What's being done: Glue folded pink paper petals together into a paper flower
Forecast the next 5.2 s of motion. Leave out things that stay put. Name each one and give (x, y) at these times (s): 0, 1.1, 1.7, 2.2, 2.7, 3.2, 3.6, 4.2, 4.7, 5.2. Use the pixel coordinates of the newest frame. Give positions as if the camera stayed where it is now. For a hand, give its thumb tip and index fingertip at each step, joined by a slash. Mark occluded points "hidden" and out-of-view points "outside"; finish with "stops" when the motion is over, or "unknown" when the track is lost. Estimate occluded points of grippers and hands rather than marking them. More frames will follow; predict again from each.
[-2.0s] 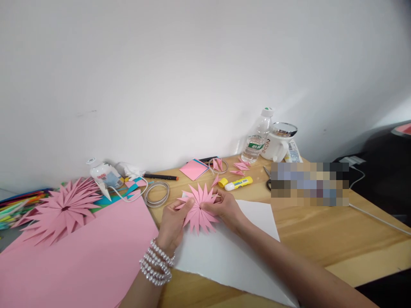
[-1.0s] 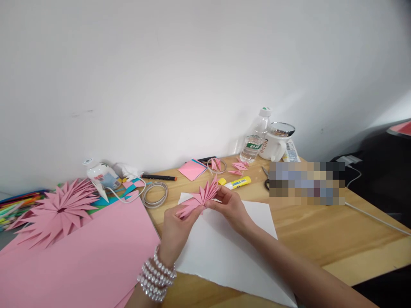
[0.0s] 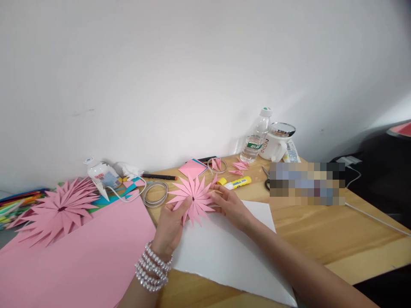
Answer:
pink paper flower: (193, 198) (196, 200) (191, 171) (56, 228) (53, 222) stops
folded pink paper petal: (214, 181) (214, 181) (214, 181) (214, 181) (214, 181) (214, 181) (220, 178) (230, 173) (226, 174) (226, 174)
left hand: (207, 196)/(210, 200) (210, 198)/(209, 193) (173, 189)/(193, 184) (189, 192)/(196, 193) (193, 193)/(195, 190) (201, 196)/(204, 196) (202, 196)/(204, 196) (203, 196)/(204, 197) (205, 197)/(205, 198) (207, 198)/(206, 198)
right hand: (223, 194)/(222, 189) (220, 205)/(218, 196) (214, 175)/(214, 174) (73, 218)/(104, 202) (174, 192)/(176, 195) (218, 194)/(215, 196) (222, 183)/(219, 186) (248, 170)/(248, 167) (249, 185)/(239, 181) (245, 186)/(243, 181)

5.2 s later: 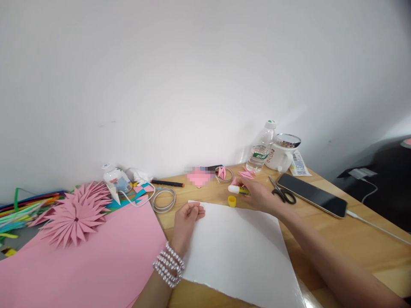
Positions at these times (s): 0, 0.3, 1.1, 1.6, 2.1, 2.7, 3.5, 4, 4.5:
yellow glue stick: (240, 190) (232, 197) (228, 203) (220, 215) (205, 207) (207, 206) (209, 209) (208, 208) (211, 211)
yellow glue stick cap: (232, 201) (224, 202) (204, 205) (199, 216) (191, 217) (188, 210) (189, 212) stops
left hand: (215, 204)/(214, 204) (219, 208)/(217, 206) (217, 205)/(216, 201) (227, 212)/(227, 210) (209, 202)/(211, 201) (214, 204)/(213, 201) (217, 208)/(205, 195) (216, 208)/(207, 198) (219, 207)/(199, 191)
right hand: (252, 194)/(249, 189) (245, 199)/(245, 193) (238, 191)/(238, 202) (230, 204)/(227, 217) (228, 210)/(225, 224) (228, 204)/(225, 216) (224, 220)/(221, 216) (224, 223)/(219, 215) (224, 233)/(223, 214)

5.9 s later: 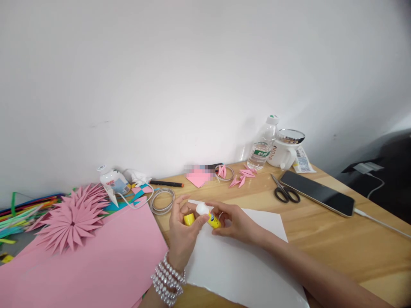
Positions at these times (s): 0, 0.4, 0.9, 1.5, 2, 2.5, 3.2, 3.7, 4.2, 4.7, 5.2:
yellow glue stick: (209, 216) (208, 215) (200, 222) (201, 217) (200, 218) (260, 167) (265, 171) stops
yellow glue stick cap: (189, 219) (188, 218) (178, 215) (183, 210) (188, 212) (247, 159) (264, 164) stops
left hand: (220, 212)/(203, 197) (217, 208)/(201, 194) (189, 196)/(192, 193) (194, 197)/(194, 187) (198, 199)/(188, 186) (199, 202)/(199, 203) (198, 199)/(201, 210) (197, 200)/(196, 206) (205, 207)/(203, 205) (206, 205)/(202, 209) (205, 204)/(204, 211)
right hand: (227, 233)/(218, 206) (224, 227)/(224, 212) (223, 232)/(219, 227) (225, 226)/(219, 220) (223, 226)/(219, 221) (274, 175)/(277, 177) (250, 174)/(251, 176) (217, 197)/(216, 197) (219, 191)/(219, 193) (211, 171)/(210, 169) (212, 164)/(212, 168)

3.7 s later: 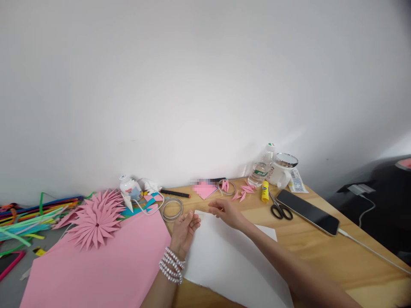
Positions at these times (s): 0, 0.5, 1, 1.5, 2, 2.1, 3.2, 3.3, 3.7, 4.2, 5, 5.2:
pink paper square: hidden hidden (201, 190) (204, 188) (211, 206) (210, 210) (213, 226) (213, 225) (212, 221) (214, 212) stops
left hand: (207, 210)/(206, 215) (215, 216)/(213, 214) (216, 215)/(212, 218) (215, 214)/(214, 220) (201, 205)/(211, 207) (206, 206)/(212, 204) (221, 217)/(216, 209) (221, 217)/(216, 209) (219, 214)/(214, 208) (205, 207)/(205, 214) (217, 213)/(215, 220) (219, 215)/(216, 218)
right hand: (224, 208)/(222, 208) (226, 202)/(225, 204) (218, 183)/(217, 182) (220, 177)/(219, 181) (231, 198)/(226, 197) (232, 205)/(226, 204) (330, 202)/(326, 198) unknown

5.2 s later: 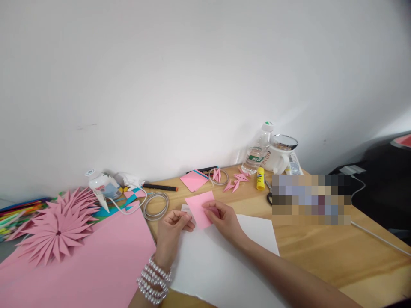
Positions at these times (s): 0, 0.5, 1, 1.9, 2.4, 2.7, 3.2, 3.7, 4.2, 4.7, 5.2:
pink paper square: (202, 209) (201, 210) (197, 218) (190, 219) (195, 211) (195, 213) (195, 215) (196, 217) (199, 220) stops
left hand: (204, 213)/(201, 217) (205, 213)/(203, 217) (207, 213)/(210, 211) (199, 208)/(202, 208) (211, 217)/(205, 203) (209, 215)/(206, 209) (212, 216)/(209, 213) (211, 216)/(209, 214) stops
right hand: (219, 210)/(217, 208) (219, 211)/(217, 209) (216, 218)/(214, 214) (212, 229)/(207, 220) (215, 214)/(219, 220) (215, 214)/(219, 217) (216, 215)/(221, 216) (216, 215)/(218, 206) (215, 217)/(216, 212) (214, 218)/(215, 213) (215, 217)/(216, 210)

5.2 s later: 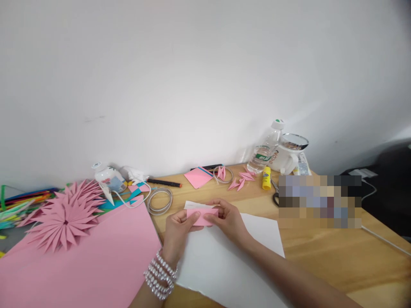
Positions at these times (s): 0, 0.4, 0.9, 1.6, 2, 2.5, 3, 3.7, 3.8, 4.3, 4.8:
left hand: (215, 211)/(216, 210) (214, 211)/(215, 209) (214, 211)/(216, 209) (214, 211)/(215, 210) (212, 211)/(214, 209) (218, 216)/(214, 218) (218, 218)/(216, 222) (215, 215)/(214, 216) (216, 216)/(215, 217) (213, 214)/(212, 215) (212, 213)/(211, 214)
right hand: (219, 213)/(220, 207) (218, 215)/(221, 211) (219, 214)/(222, 211) (219, 214)/(221, 210) (220, 212)/(222, 210) (219, 214)/(223, 212) (221, 208)/(224, 211) (216, 222)/(218, 210) (216, 221)/(218, 211) (218, 216)/(219, 213) (222, 207)/(220, 204)

